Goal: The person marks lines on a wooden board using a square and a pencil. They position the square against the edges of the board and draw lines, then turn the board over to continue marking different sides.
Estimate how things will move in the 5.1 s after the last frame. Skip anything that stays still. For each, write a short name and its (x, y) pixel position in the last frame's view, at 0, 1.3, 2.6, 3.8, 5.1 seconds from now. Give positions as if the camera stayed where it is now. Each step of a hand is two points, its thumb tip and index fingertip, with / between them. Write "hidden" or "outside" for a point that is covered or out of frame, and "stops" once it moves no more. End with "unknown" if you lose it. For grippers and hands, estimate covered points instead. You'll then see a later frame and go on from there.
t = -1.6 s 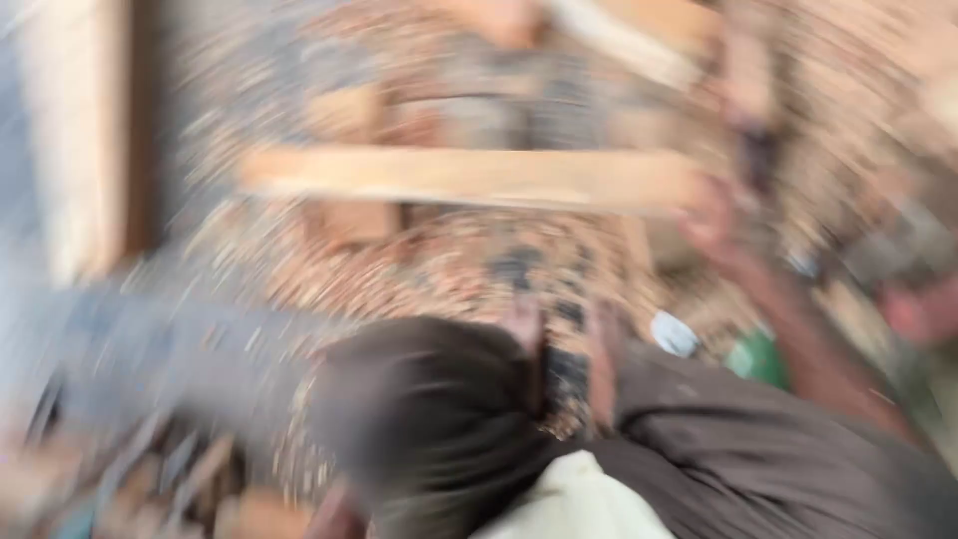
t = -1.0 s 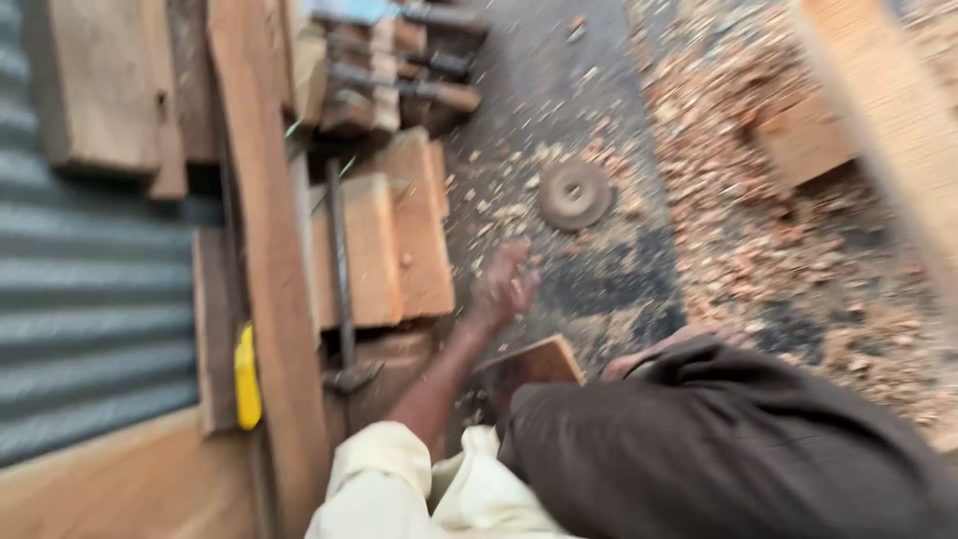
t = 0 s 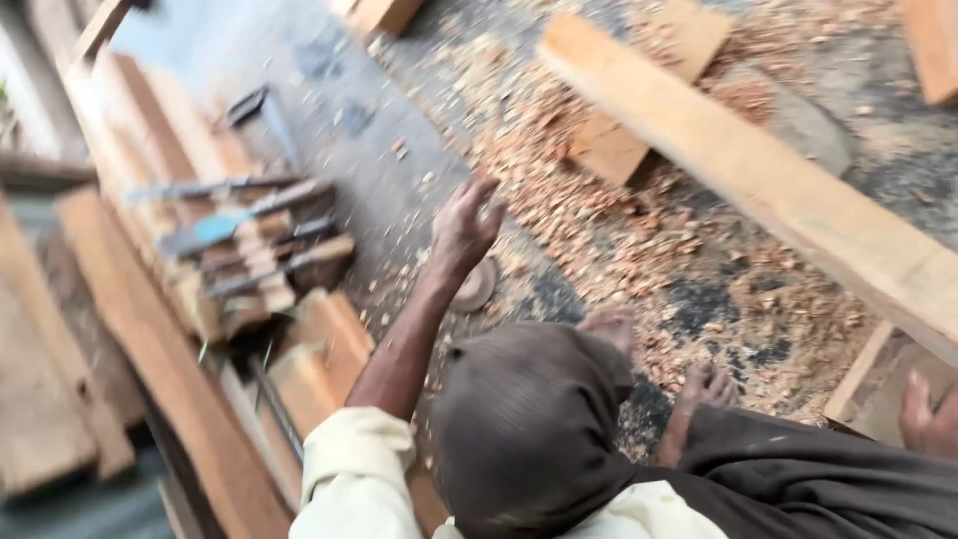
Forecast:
pale tapered wooden board: (771, 187) (771, 187) (771, 187) (893, 255) (928, 268)
black metal try square: (274, 127) (366, 85) (617, 61) outside outside
left hand: (496, 202)/(490, 182) (384, 126)/(365, 127) (591, 112)/(606, 98) (877, 328)/outside (875, 309)/outside
right hand: (902, 394)/(939, 398) (804, 399)/(806, 403) (835, 369)/(855, 353) outside outside

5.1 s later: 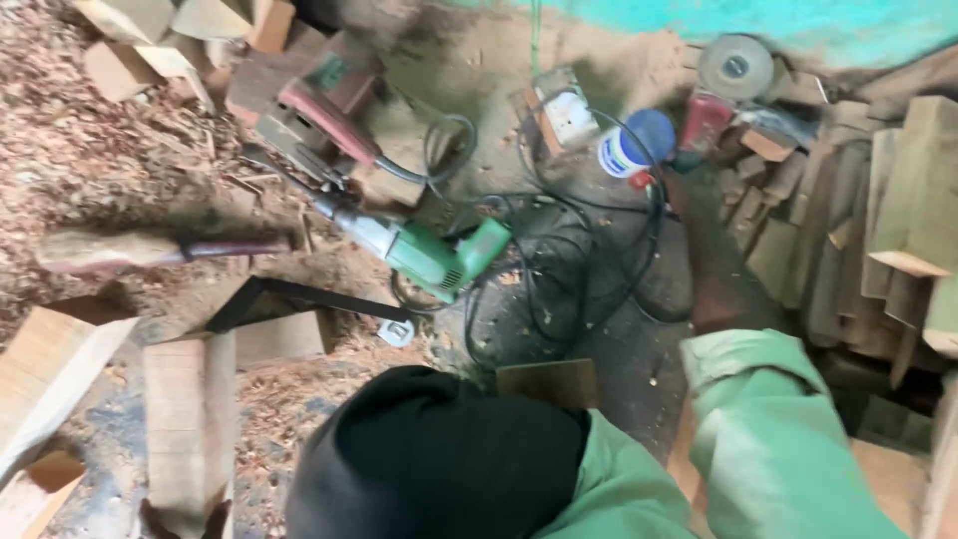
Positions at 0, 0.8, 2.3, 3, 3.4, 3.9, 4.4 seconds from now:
pale tapered wooden board: (190, 464) (183, 467) outside outside outside outside outside
black metal try square: (307, 295) (307, 295) (319, 306) (306, 293) (215, 415) (240, 449) (258, 453)
green and white pen: hidden (631, 143) (359, 296) (378, 274) (276, 385) (296, 433) (218, 407)
white jar with blue lid: (636, 144) (567, 194) hidden hidden hidden hidden hidden
left hand: (227, 485)/(134, 481) (224, 486)/(129, 486) (254, 525)/outside outside (243, 497)/(165, 509) (175, 471)/(165, 457) (189, 461)/(163, 463)
right hand: (657, 163)/(686, 160) (575, 200)/(603, 155) (372, 317)/(365, 286) (375, 297)/(376, 285) (277, 419)/(283, 404) (290, 456)/(311, 454) (204, 443)/(208, 435)

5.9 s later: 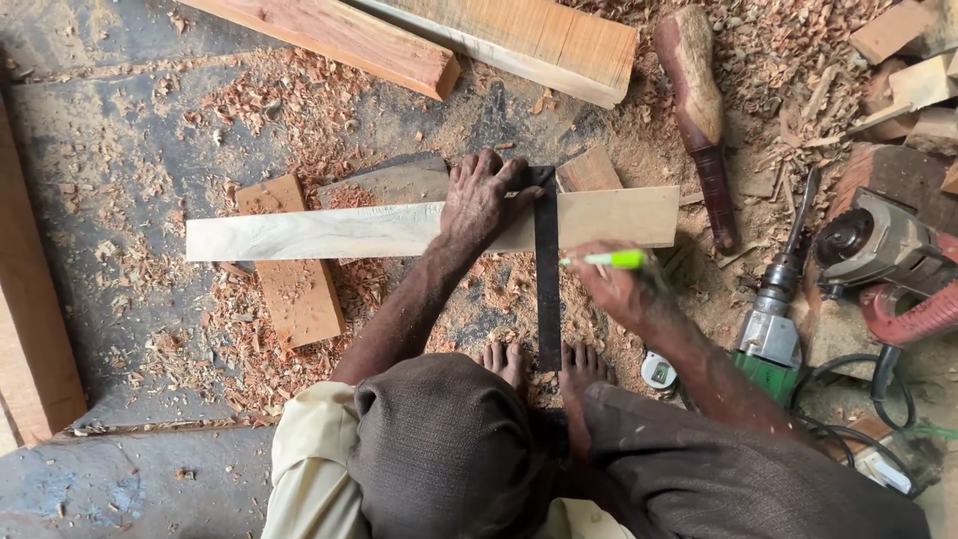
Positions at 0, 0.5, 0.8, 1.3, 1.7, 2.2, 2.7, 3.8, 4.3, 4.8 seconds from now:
pale tapered wooden board: (431, 228) (431, 228) (431, 228) (431, 228) (431, 228) (431, 228) (431, 228) (424, 237) (416, 258) (419, 252)
black metal try square: (546, 258) (539, 260) (545, 263) (546, 264) (569, 265) (576, 265) (575, 260) (480, 251) (528, 281) (541, 282)
green and white pen: (606, 259) (597, 208) (610, 247) (659, 249) (667, 249) (661, 228) (617, 264) (632, 222) (630, 240) (633, 249)
left hand: (537, 197)/(524, 161) (523, 196)/(506, 163) (534, 198)/(517, 170) (534, 202)/(514, 173) (558, 203)/(537, 174) (563, 201)/(543, 171) (565, 200)/(544, 172) (441, 214)/(425, 195) (515, 243)/(504, 205) (532, 241)/(524, 210)
right hand: (585, 260)/(578, 259) (567, 207)/(556, 195) (583, 248)/(573, 237) (630, 246)/(617, 234) (637, 244)/(623, 231) (629, 219)/(618, 208) (600, 268)/(594, 254) (636, 249)/(632, 198) (632, 259)/(630, 213) (633, 254)/(628, 210)

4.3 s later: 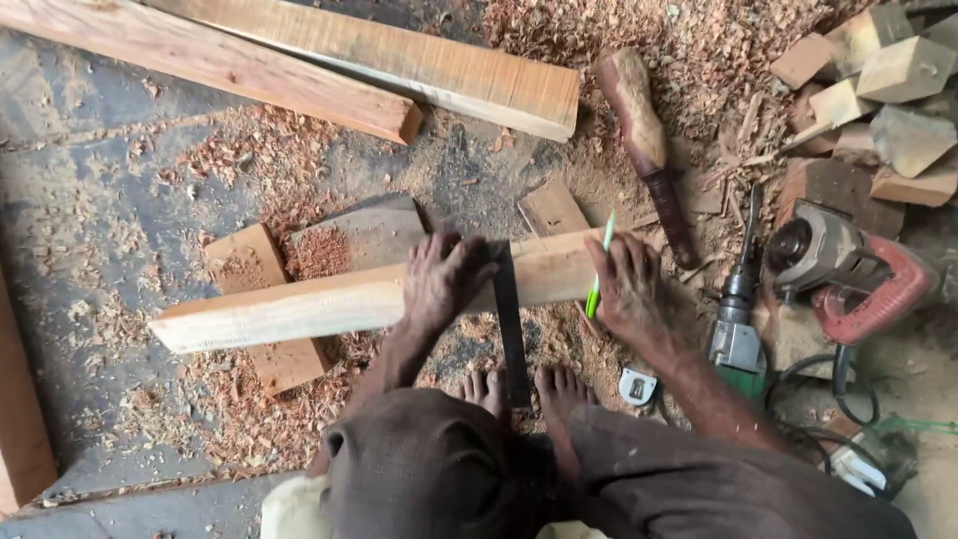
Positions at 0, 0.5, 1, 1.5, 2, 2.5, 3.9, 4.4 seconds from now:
black metal try square: (507, 311) (520, 311) (525, 303) (525, 300) (528, 298) (518, 295) (520, 312) (522, 311)
green and white pen: (600, 266) (603, 275) (601, 248) (574, 249) (553, 216) (557, 214) (570, 267) (568, 273)
left hand: (493, 275)/(479, 240) (508, 273)/(498, 244) (508, 245)/(495, 220) (507, 243)/(496, 218) (501, 243)/(497, 216) (503, 248)/(492, 219) (504, 256)/(489, 228) (504, 255)/(489, 229)
right hand: (605, 284)/(598, 241) (605, 279)/(594, 239) (579, 291)/(594, 219) (552, 252)/(548, 235) (535, 254)/(536, 240) (540, 242)/(538, 243) (547, 269)/(539, 255) (552, 286)/(548, 291)

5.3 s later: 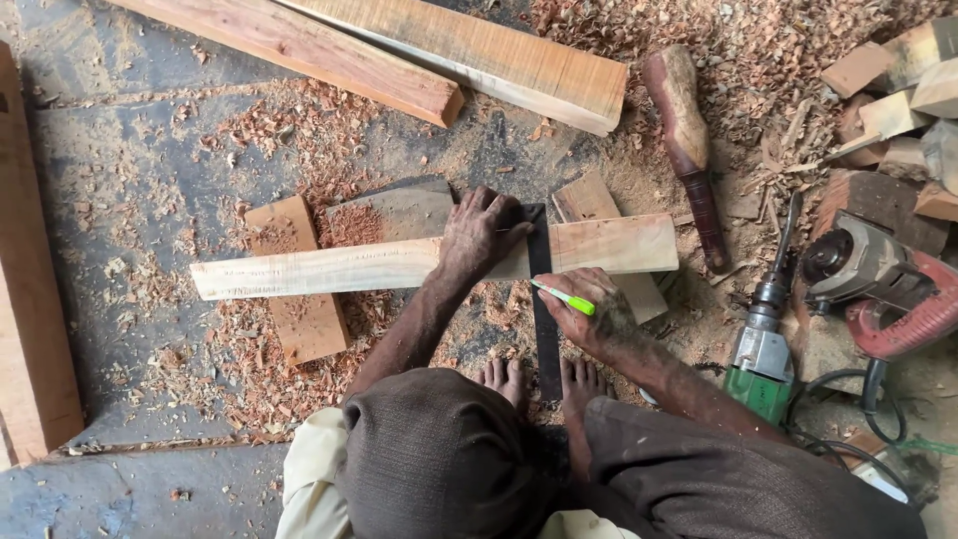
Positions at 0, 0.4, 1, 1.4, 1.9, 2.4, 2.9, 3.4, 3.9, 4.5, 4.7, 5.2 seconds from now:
pale tapered wooden board: (434, 262) (434, 262) (434, 262) (434, 262) (431, 260) (490, 63) outside stops
orange-brown tapered wooden board: (457, 48) (457, 48) (457, 48) (457, 48) (457, 48) (457, 48) (436, 4) (432, 16) (489, 29) (486, 198) (429, 218) (421, 238)
black metal try square: (542, 292) (542, 291) (543, 293) (597, 221) (796, 251) (822, 253) (725, 176) (724, 184) stops
green and white pen: (564, 296) (560, 219) (571, 302) (624, 275) (799, 308) (815, 333) (731, 268) (658, 105) (667, 91) (718, 253) (631, 201) (678, 255)
left hand: (528, 234)/(514, 206) (528, 232)/(514, 205) (531, 231)/(516, 205) (570, 199)/(541, 156) (520, 289)/(516, 214) (538, 127)/(556, 6) (522, 44)/outside (472, 73)/outside (473, 86)/outside (451, 216)/(459, 167) (413, 249)/(395, 200) (483, 277)/(447, 204)
right hand: (547, 297)/(543, 277) (562, 244)/(546, 232) (560, 295)/(548, 282) (600, 264)/(623, 227) (764, 294)/(787, 268) (778, 309)/(802, 284) (706, 263)/(735, 229) (627, 136)/(662, 57) (639, 131)/(668, 47) (719, 264)/(717, 214) (626, 225)/(629, 170) (678, 273)/(690, 225)

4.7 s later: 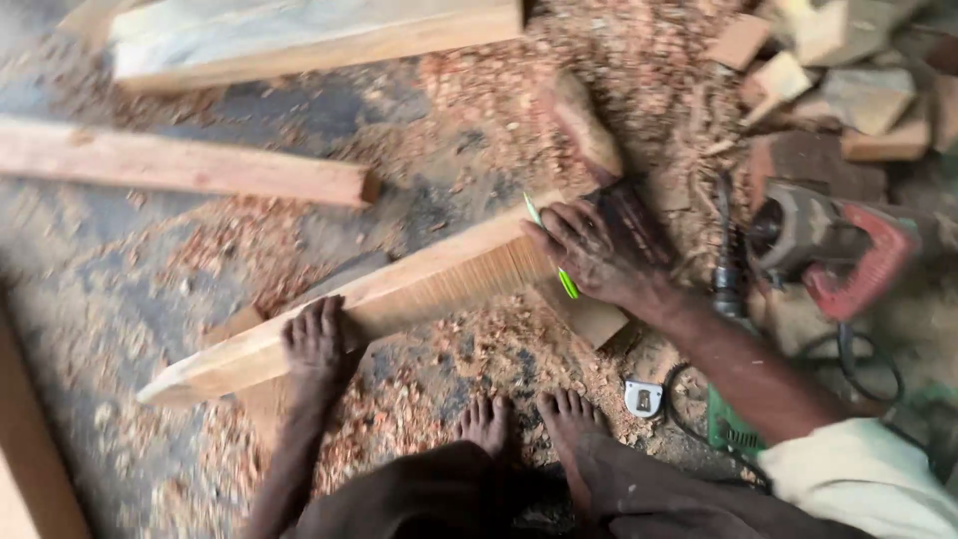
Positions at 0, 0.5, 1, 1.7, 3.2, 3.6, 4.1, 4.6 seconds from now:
orange-brown tapered wooden board: (374, 302) (374, 322) (373, 328) (363, 330) stops
black metal try square: (621, 222) (621, 222) (606, 258) (460, 305) (446, 331) stops
green and white pen: (551, 247) (630, 278) (654, 270) (538, 326) (536, 285) (499, 272) (500, 239) (547, 316)
left hand: (367, 335)/(336, 294) (440, 346)/(387, 285) (459, 299)/(427, 251) (482, 251)/(470, 224) (455, 268)/(433, 247) stops
right hand: (555, 269)/(539, 220) (636, 296)/(632, 248) (644, 275)/(658, 240) (525, 327)/(527, 285) (505, 287)/(500, 276) (480, 276)/(478, 261) (486, 275)/(490, 271) (525, 322)/(515, 307)

